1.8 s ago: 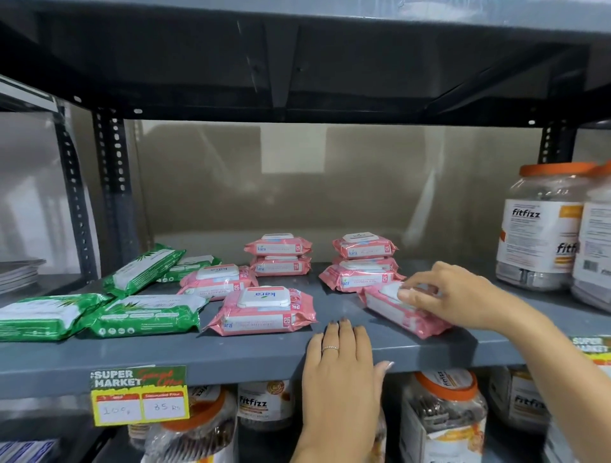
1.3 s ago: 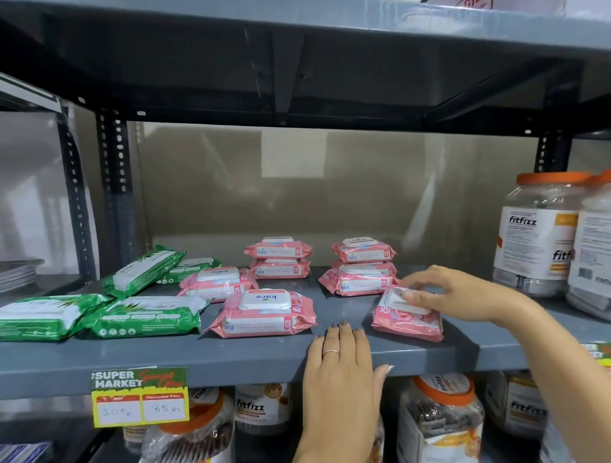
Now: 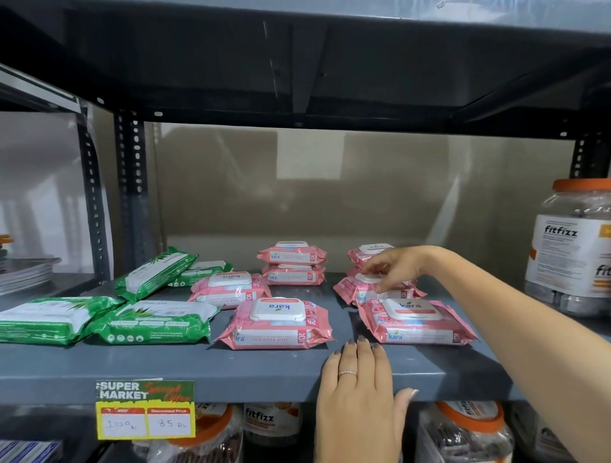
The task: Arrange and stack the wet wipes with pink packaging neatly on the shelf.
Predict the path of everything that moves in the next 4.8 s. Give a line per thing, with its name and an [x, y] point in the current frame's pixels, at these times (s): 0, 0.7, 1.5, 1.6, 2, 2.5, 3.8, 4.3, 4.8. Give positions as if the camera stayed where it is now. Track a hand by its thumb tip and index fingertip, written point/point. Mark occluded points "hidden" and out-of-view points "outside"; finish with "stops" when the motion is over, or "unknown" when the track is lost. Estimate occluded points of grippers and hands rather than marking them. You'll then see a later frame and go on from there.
pink wet wipes pack: [374, 289] [412, 295] [421, 301] [420, 302] [412, 301] [418, 302] [404, 304] stops
pink wet wipes pack: [274, 324] [274, 324] [274, 324] [274, 324] [274, 324] [274, 324] [299, 327] [289, 331] [289, 324]
left hand: [401, 394]/[364, 365] [400, 389]/[363, 360] [402, 391]/[365, 366] [402, 392]/[366, 366] [401, 392]/[365, 366] [403, 395]/[367, 375] [246, 387]/[225, 361] stops
right hand: [377, 292]/[363, 275] [407, 295]/[384, 263] [416, 286]/[396, 278] [408, 282]/[402, 280] [412, 285]/[401, 278] [383, 274]/[417, 278] [293, 318]/[273, 296] [287, 329]/[267, 304] [261, 320]/[265, 297]

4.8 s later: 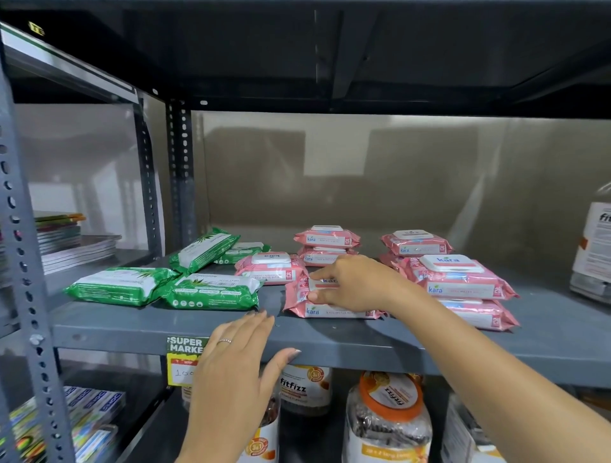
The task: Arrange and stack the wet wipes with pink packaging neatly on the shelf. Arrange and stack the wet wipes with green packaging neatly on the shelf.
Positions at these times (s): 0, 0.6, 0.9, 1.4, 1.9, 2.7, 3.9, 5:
pink wet wipes pack: [270, 268] [269, 267] [281, 260] [338, 275] [339, 274] [328, 275] [333, 269] [333, 269]
green wet wipes pack: [120, 285] [120, 285] [120, 285] [120, 285] [120, 285] [120, 285] [120, 285] [219, 268]
left hand: [293, 350]/[273, 326] [292, 348]/[273, 326] [295, 348]/[275, 325] [292, 350]/[273, 327] [293, 349]/[272, 326] [293, 347]/[273, 325] [129, 341]/[118, 325] [134, 339]/[122, 324]
right hand: [304, 293]/[306, 274] [269, 278]/[269, 252] [287, 263]/[274, 234] [349, 285]/[324, 255] [325, 261]/[322, 263] [333, 262]/[315, 255] [264, 225]/[279, 208] [219, 277]/[208, 254]

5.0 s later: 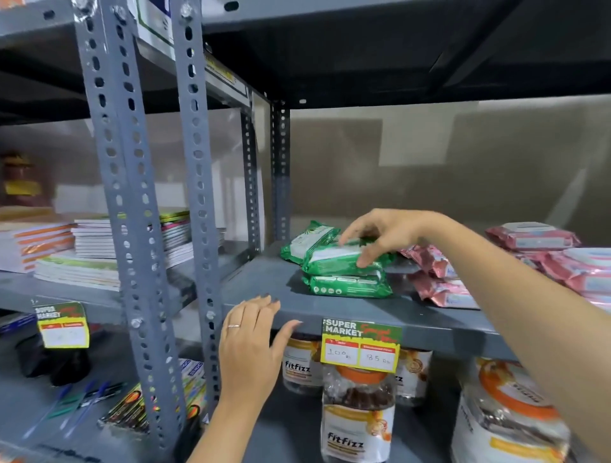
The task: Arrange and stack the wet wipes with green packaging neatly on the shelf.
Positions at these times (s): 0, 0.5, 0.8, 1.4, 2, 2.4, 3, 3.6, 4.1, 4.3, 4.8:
green wet wipes pack: [309, 242] [309, 242] [309, 242] [309, 242] [309, 242] [307, 242] [325, 224] [339, 232] [338, 231] [337, 231] [333, 233]
left hand: [293, 319]/[274, 306] [293, 319]/[273, 306] [292, 320]/[273, 307] [292, 320]/[273, 306] [286, 269]/[281, 257] [296, 283]/[294, 265] [298, 282]/[296, 263] stops
right hand: [357, 267]/[338, 245] [342, 254]/[346, 258] [348, 251]/[339, 250] [338, 251]/[330, 252] [336, 235]/[344, 242] [333, 241]/[317, 221] [328, 230]/[314, 217] [341, 229]/[333, 214] [332, 215]/[347, 217] [341, 227]/[331, 223] [325, 232]/[332, 225]

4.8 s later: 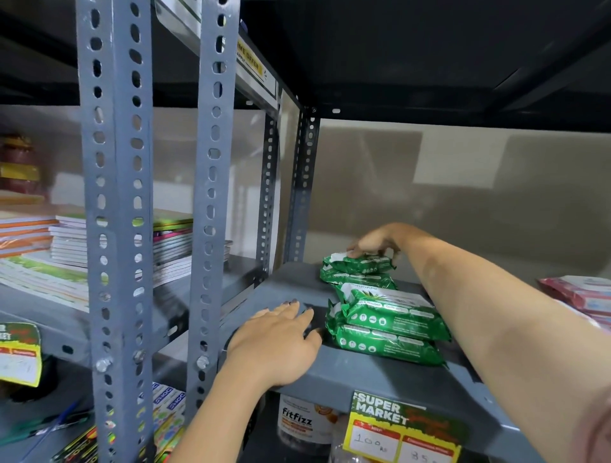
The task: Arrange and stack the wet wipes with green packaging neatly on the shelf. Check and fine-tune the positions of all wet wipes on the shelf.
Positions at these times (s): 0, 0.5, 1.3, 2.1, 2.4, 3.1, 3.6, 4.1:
pink wet wipes pack: [493, 361] [493, 361] [493, 361] [493, 361] [527, 366] [573, 387] stops
pink wet wipes pack: [442, 294] [442, 294] [442, 294] [442, 294] [494, 311] [560, 333] stops
green wet wipes pack: [392, 312] [392, 312] [365, 311] [390, 312] stops
left hand: [319, 324]/[316, 296] [319, 324]/[315, 296] [317, 328]/[313, 303] [362, 356]/[351, 327] outside/[519, 427] outside/[513, 424] stops
right hand: [349, 260]/[355, 252] [333, 249]/[360, 248] [348, 339]/[352, 277] [513, 328]/[519, 244] [549, 400]/[553, 295] [578, 392]/outside outside outside

